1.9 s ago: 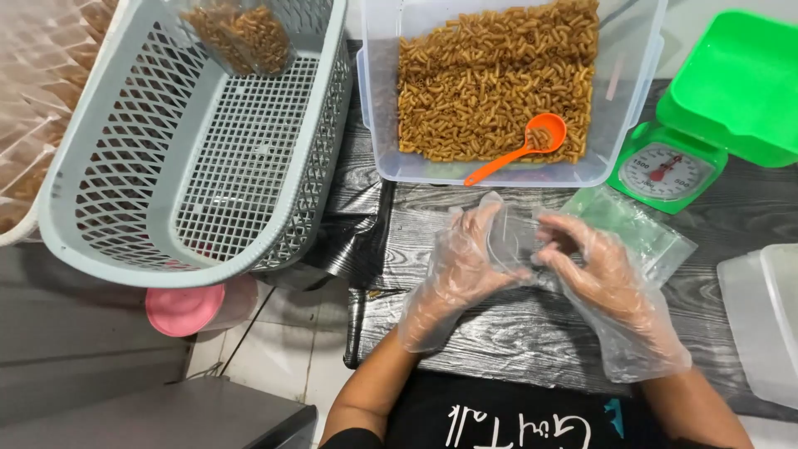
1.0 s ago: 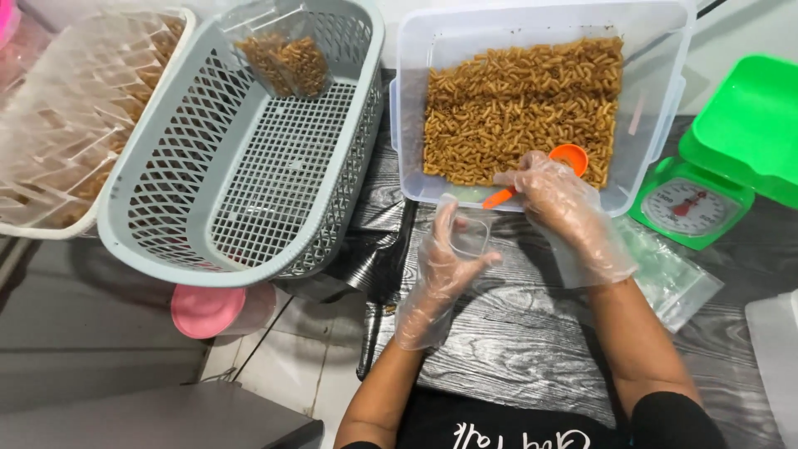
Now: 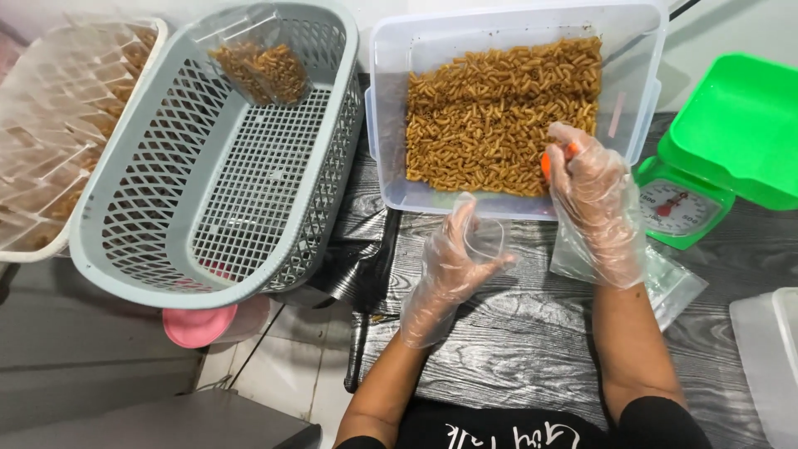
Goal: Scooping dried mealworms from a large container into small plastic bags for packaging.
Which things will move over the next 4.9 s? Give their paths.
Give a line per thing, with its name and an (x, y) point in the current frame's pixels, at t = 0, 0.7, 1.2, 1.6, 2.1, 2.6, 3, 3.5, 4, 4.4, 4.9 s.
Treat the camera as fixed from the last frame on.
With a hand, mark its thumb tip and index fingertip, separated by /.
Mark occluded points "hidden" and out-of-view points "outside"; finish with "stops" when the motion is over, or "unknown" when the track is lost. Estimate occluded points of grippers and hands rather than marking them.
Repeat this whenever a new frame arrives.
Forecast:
orange plastic scoop: (557, 158) (510, 167) (498, 166) (524, 160) (512, 163) (504, 182) (473, 216) (551, 175) (499, 169) (509, 164) (470, 217)
small clear plastic bag: (484, 239) (467, 236) (462, 232) (460, 232) (458, 231) (449, 228) stops
left hand: (516, 259)/(472, 200) (499, 253)/(445, 207) (495, 252)/(446, 208) (491, 248)/(444, 206) (488, 245)/(442, 207) (478, 241)/(428, 204) (480, 237)/(425, 202) (476, 239)/(428, 199) (483, 241)/(438, 205) stops
right hand: (550, 143)/(551, 123) (507, 165)/(504, 162) (495, 173)/(490, 166) (509, 177)/(506, 165) (513, 158)/(509, 170) (522, 189)/(524, 187) (490, 244)/(465, 233) (552, 188)/(536, 166) (493, 169)/(496, 165) (520, 152)/(526, 156) (475, 237)/(466, 231)

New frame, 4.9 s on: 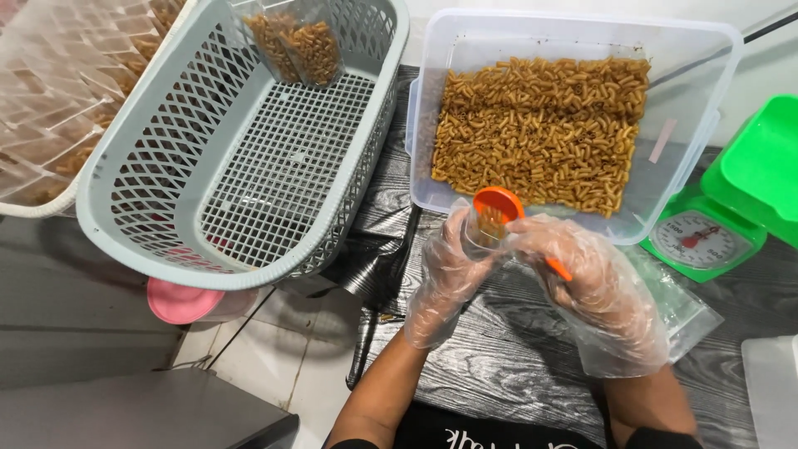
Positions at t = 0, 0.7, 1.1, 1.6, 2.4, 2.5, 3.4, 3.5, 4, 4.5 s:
orange plastic scoop: (521, 229) (584, 172) (557, 174) (573, 178) (555, 205) (582, 191) (544, 182) (551, 179) (531, 223) (576, 192)
right hand: (524, 251)/(514, 244) (583, 190)/(559, 176) (543, 186)/(543, 186) (596, 177)/(600, 175) (558, 223)/(551, 213) (591, 203)/(573, 189) (558, 169)/(560, 175) (570, 167)/(574, 172) (541, 244)/(530, 236) (580, 195)/(575, 185)

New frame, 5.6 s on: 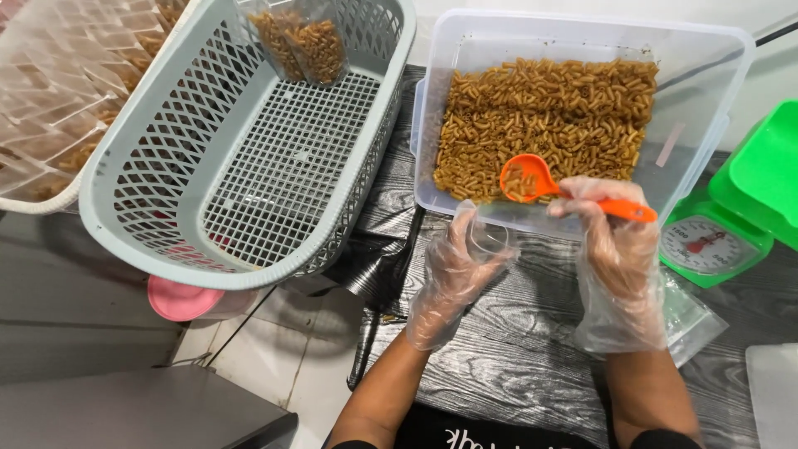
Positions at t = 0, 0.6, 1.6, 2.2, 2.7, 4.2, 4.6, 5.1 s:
orange plastic scoop: (560, 192) (545, 222) (511, 187) (557, 195) (557, 214) (548, 214) (566, 203) (532, 185)
right hand: (585, 203)/(586, 193) (569, 262)/(552, 244) (509, 198)/(508, 198) (583, 215)/(577, 209) (564, 238)/(551, 231) (559, 243)/(550, 237) (569, 225)/(556, 213) (524, 190)/(526, 189)

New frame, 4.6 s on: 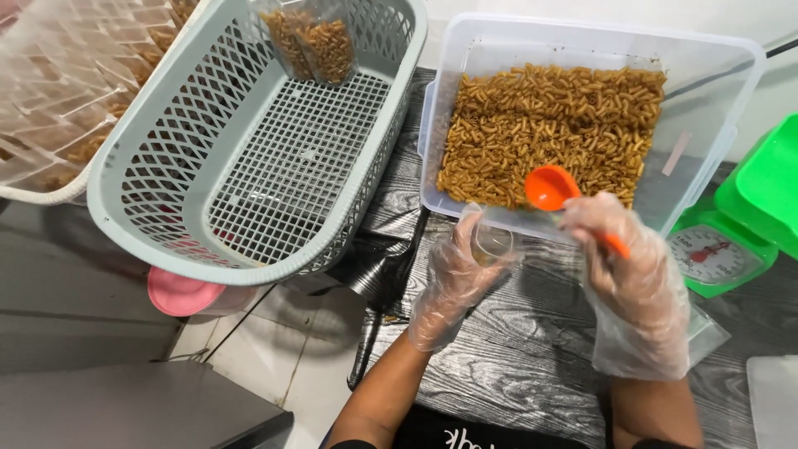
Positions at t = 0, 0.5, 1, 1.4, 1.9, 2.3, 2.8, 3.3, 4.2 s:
orange plastic scoop: (575, 207) (539, 189) (566, 188) (545, 231) (579, 209) (549, 189) (546, 187) (538, 236) (568, 191)
left hand: (521, 237)/(478, 212) (521, 254)/(477, 212) (523, 243)/(480, 211) (523, 243)/(481, 212) (516, 234)/(478, 213) (521, 252)/(481, 214) (518, 252)/(480, 214) (522, 249)/(476, 212) (519, 241)/(480, 213)
right hand: (577, 228)/(565, 217) (531, 194)/(533, 193) (583, 189)/(591, 188) (553, 259)/(541, 248) (581, 231)/(571, 216) (543, 199)/(537, 198) (562, 180)/(564, 184) (552, 267)/(535, 261) (562, 198)/(553, 193)

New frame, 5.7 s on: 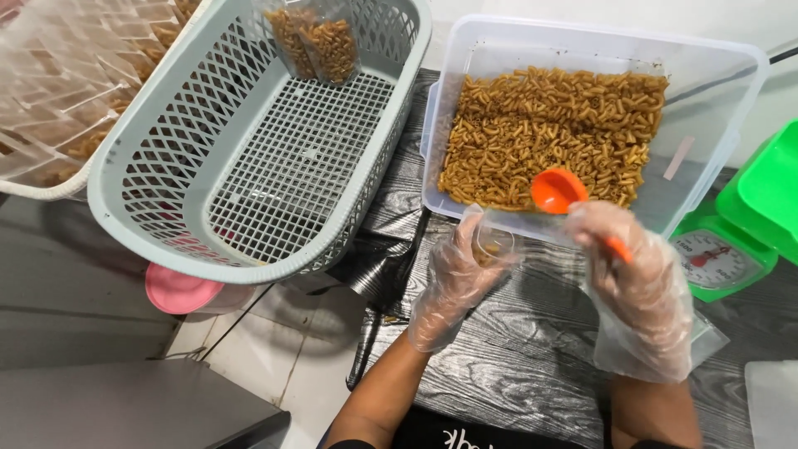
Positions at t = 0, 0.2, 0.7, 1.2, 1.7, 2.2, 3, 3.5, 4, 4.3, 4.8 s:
orange plastic scoop: (580, 212) (598, 199) (543, 190) (569, 199) (562, 222) (554, 191) (567, 205) (575, 206) (543, 191) (545, 190) (549, 220)
right hand: (593, 228)/(580, 215) (597, 205)/(593, 194) (546, 187)/(547, 192) (597, 205)/(601, 198) (577, 243)/(562, 238) (547, 194)/(548, 193) (589, 224)/(588, 217) (573, 223)/(566, 213) (535, 196)/(534, 195) (563, 180)/(562, 186) (565, 243)/(560, 240)

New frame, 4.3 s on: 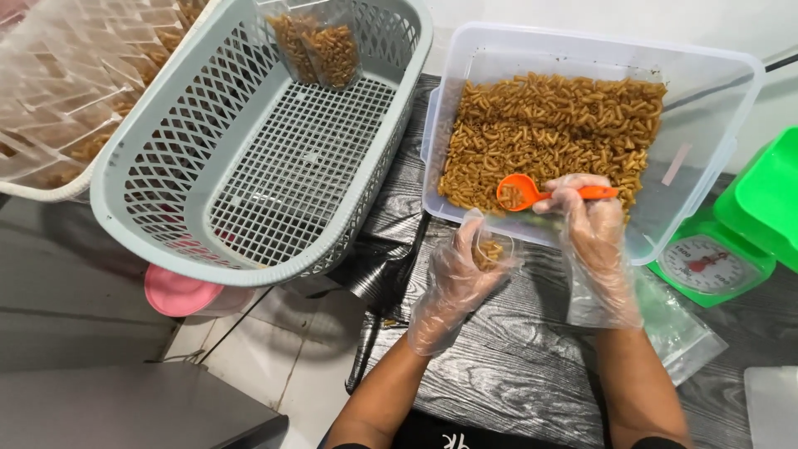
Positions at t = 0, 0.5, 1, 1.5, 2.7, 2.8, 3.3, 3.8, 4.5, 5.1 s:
orange plastic scoop: (545, 195) (549, 224) (601, 202) (560, 194) (557, 234) (574, 221) (560, 199) (557, 193) (553, 234) (574, 226)
left hand: (520, 261)/(482, 220) (524, 255)/(482, 217) (516, 243)/(484, 220) (521, 258)/(483, 220) (524, 259)/(480, 216) (521, 256)/(481, 218) (521, 260)/(485, 220) (522, 258)/(486, 218) (522, 252)/(480, 219) (516, 255)/(478, 218)
right hand: (563, 185)/(562, 191) (565, 248)/(560, 244) (599, 211)/(593, 207) (559, 194)/(558, 198) (573, 262)/(560, 254) (581, 244)/(573, 235) (556, 200)/(558, 197) (572, 186)/(567, 196) (571, 264)/(561, 263) (587, 257)/(578, 242)

